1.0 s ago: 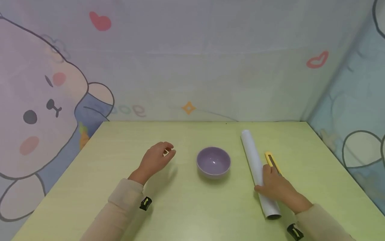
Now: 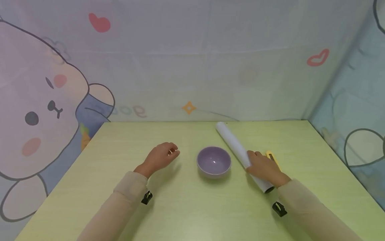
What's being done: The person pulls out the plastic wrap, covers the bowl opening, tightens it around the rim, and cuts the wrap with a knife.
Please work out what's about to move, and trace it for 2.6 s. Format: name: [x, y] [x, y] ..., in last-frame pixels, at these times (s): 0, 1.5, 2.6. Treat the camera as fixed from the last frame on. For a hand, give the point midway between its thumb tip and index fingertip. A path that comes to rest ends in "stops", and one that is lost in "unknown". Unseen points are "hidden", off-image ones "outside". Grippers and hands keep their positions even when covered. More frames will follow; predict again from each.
white roll of plastic wrap: [242, 155] [212, 142] [211, 143]
left hand: [179, 150] [182, 143] [178, 143]
right hand: [243, 158] [225, 143] [220, 141]

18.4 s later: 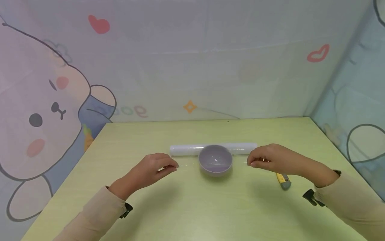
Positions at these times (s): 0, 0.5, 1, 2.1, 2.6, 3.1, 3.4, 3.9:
left hand: [176, 167] [178, 180] [180, 182] [185, 172] [188, 170] [192, 163] [196, 161] [198, 161]
right hand: [245, 164] [243, 180] [242, 181] [238, 174] [236, 171] [231, 166] [229, 165] [227, 164]

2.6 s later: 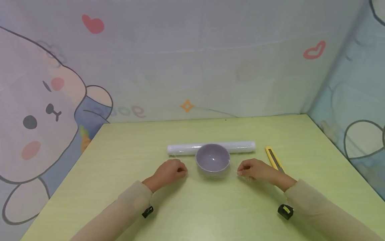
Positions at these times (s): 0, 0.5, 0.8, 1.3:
left hand: [185, 170] [190, 162] [194, 161] [195, 161]
right hand: [234, 170] [229, 164] [227, 163] [225, 163]

